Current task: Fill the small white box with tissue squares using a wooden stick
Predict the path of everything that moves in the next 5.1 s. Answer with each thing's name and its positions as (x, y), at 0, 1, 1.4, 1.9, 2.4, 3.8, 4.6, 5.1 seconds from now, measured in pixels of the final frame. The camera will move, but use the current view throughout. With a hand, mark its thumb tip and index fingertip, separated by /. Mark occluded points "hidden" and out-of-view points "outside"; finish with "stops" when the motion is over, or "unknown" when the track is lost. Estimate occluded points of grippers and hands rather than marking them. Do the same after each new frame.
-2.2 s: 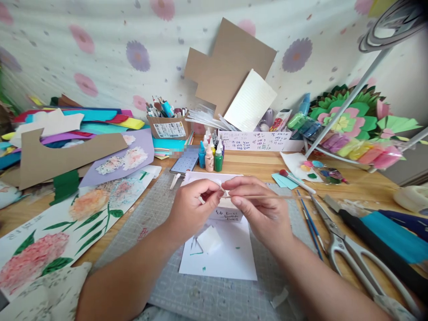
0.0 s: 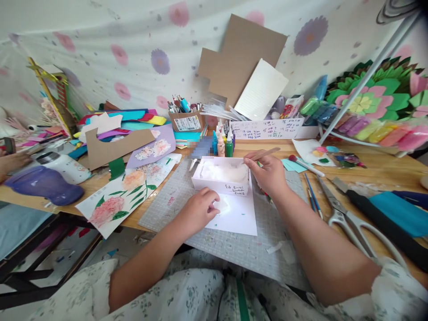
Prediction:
wooden stick: (262, 155) (257, 159) (255, 159) (254, 159) (257, 158) (265, 162) (258, 163) (262, 156)
white tissue square: (218, 206) (226, 179) (227, 180) (223, 185) (224, 183) (223, 178) (224, 172) (210, 162)
left hand: (215, 209)/(219, 206) (224, 177)/(218, 185) (225, 187)/(223, 188) (221, 190)/(217, 193) (223, 204)/(221, 197) (227, 170)/(225, 179) (225, 172)/(225, 175) (207, 155)/(204, 163)
right hand: (246, 159)/(244, 163) (237, 170)/(236, 172) (237, 167)/(236, 170) (237, 168)/(236, 170) (239, 166)/(238, 168) (238, 171)/(234, 167) (236, 170)/(232, 169) (241, 161)/(240, 165)

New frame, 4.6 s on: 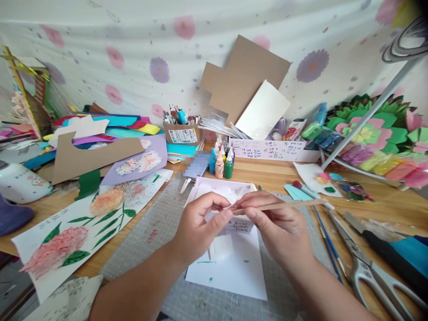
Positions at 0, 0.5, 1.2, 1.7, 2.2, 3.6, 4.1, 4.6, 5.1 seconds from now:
wooden stick: (280, 206) (276, 189) (271, 198) (285, 204) (288, 211) (286, 211) (288, 211) (286, 212) (281, 219)
white tissue square: (228, 209) (210, 192) (229, 214) (230, 212) (229, 221) (229, 223) (230, 223) (230, 223) (229, 215)
left hand: (230, 210)/(229, 211) (207, 183)/(202, 192) (231, 207)/(225, 201) (229, 207)/(226, 211) (231, 213)/(228, 216) (232, 216)/(226, 217) (233, 217)/(226, 218) (234, 215)/(224, 215) (226, 207)/(223, 220)
right hand: (246, 209)/(243, 212) (249, 193)/(247, 196) (242, 206)/(241, 209) (253, 210)/(254, 210) (247, 215)/(247, 215) (245, 216)/(241, 219) (248, 215)/(244, 215) (244, 214)/(240, 215) (241, 217)/(235, 217)

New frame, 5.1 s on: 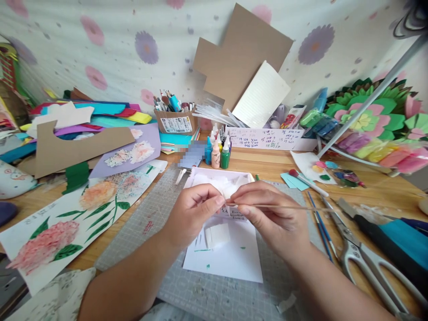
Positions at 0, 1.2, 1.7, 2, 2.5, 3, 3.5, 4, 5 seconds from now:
wooden stick: (280, 207) (286, 188) (290, 194) (291, 194) (291, 195) (287, 195) (276, 201) (272, 177) (270, 173)
white tissue square: (225, 205) (225, 199) (225, 205) (226, 206) (227, 207) (229, 204) (225, 200) (206, 189) hidden
left hand: (223, 197)/(219, 210) (229, 205)/(231, 185) (229, 197)/(225, 208) (229, 197)/(224, 208) (230, 198)/(225, 208) (225, 195)/(220, 196) (224, 197)/(221, 206) (199, 183)/(200, 190) (216, 233)/(215, 238)
right hand: (238, 207)/(232, 207) (253, 195)/(252, 195) (254, 202)/(254, 200) (253, 202)/(255, 201) (252, 201)/(254, 201) (247, 198)/(245, 200) (238, 201)/(233, 204) (246, 179)/(245, 183) (248, 179)/(249, 181)

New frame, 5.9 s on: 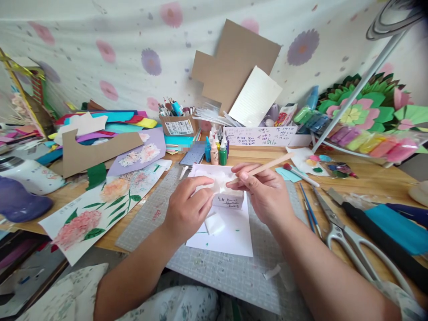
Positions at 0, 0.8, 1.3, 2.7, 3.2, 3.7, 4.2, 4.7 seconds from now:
white tissue square: (218, 185) (217, 183) (230, 179) (216, 184) (216, 184) (216, 184) (221, 183) (218, 179)
left hand: (209, 193)/(213, 197) (214, 182)/(212, 187) (226, 184)/(227, 172) (222, 185)/(219, 192) (222, 185)/(220, 192) (223, 186)/(220, 193) (216, 177)/(211, 182) (218, 182)/(215, 186)
right hand: (238, 176)/(239, 177) (235, 175)/(235, 179) (246, 166)/(246, 168) (237, 183)/(237, 182) (238, 183)/(237, 180) (235, 183)/(234, 181) (233, 182)/(230, 183) (235, 176)/(233, 180)

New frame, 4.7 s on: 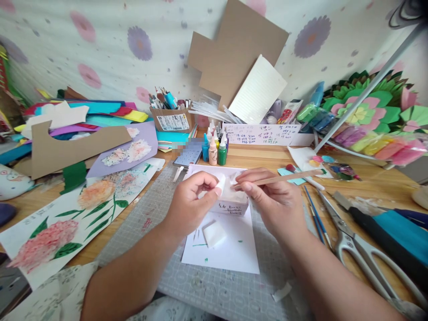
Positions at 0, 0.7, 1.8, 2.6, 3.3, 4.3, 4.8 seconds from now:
wooden stick: (278, 179) (282, 179) (274, 186) (285, 189) stops
white tissue square: (220, 185) (219, 189) (221, 186) (220, 195) stops
left hand: (221, 189)/(217, 194) (221, 193)/(215, 199) (228, 192)/(226, 181) (228, 199)/(227, 203) stops
right hand: (242, 183)/(240, 188) (249, 185)/(248, 187) (242, 190)/(241, 193) (244, 196)/(242, 194) (243, 198)/(241, 197) stops

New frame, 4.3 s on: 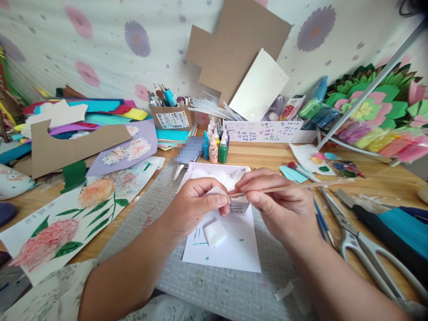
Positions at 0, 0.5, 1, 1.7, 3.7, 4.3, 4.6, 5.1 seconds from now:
wooden stick: (286, 188) (287, 188) (288, 186) (276, 172) (272, 168) (272, 167) (273, 167) (280, 169)
white tissue square: (220, 195) (220, 195) (225, 188) (216, 183) hidden hidden hidden hidden
white tissue square: hidden hidden hidden hidden hidden hidden (220, 232) (214, 224)
left hand: (230, 199)/(225, 205) (230, 198)/(226, 204) (224, 187)/(217, 195) (211, 183)/(208, 190) unknown
right hand: (244, 195)/(241, 196) (243, 196)/(240, 197) (244, 191)/(239, 195) (245, 178)/(243, 183) (251, 169)/(248, 174) (250, 170)/(248, 176) (249, 170)/(248, 176) (254, 170)/(251, 176)

